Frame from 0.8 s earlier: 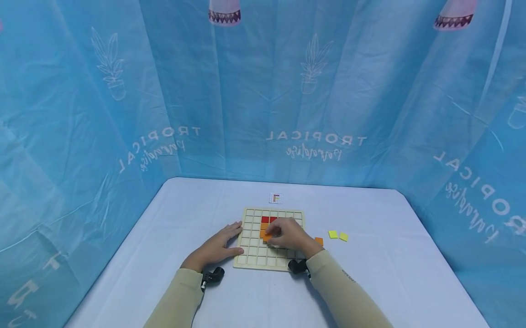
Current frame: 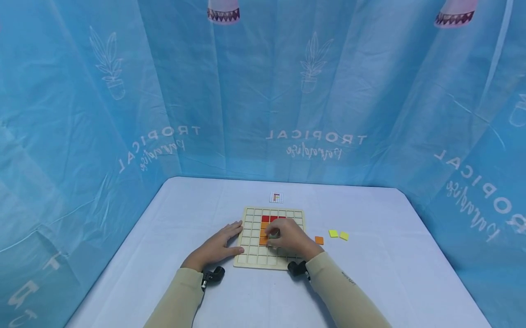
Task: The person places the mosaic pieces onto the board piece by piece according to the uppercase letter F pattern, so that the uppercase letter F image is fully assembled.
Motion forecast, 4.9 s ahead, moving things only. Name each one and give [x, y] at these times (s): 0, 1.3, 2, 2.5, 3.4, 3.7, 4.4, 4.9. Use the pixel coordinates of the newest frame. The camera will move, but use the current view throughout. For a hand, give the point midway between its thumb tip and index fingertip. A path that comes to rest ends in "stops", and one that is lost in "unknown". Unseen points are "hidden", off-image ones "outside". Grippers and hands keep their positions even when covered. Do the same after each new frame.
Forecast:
orange square tile: [319, 241] [318, 239] [298, 232] [272, 241] [262, 250] stops
right hand: [261, 237] [310, 238] [291, 232] [265, 241] [253, 250] [254, 249] [318, 225] [325, 233]

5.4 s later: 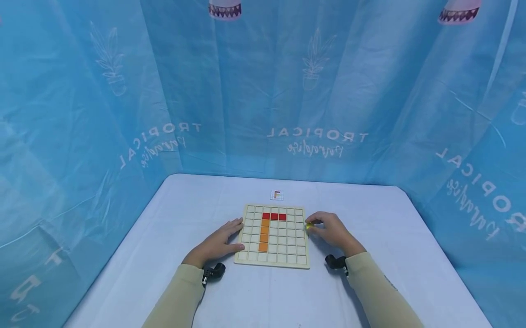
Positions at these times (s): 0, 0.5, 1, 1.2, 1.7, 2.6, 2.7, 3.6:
yellow square tile: [310, 227] [280, 229] [272, 231] stops
yellow square tile: [346, 234] [346, 234] [346, 234] [346, 234] [346, 234] [339, 230] [331, 228] [280, 230]
right hand: [300, 226] [271, 229] [264, 230] [264, 230] [280, 222] [330, 229] [322, 227] [273, 231]

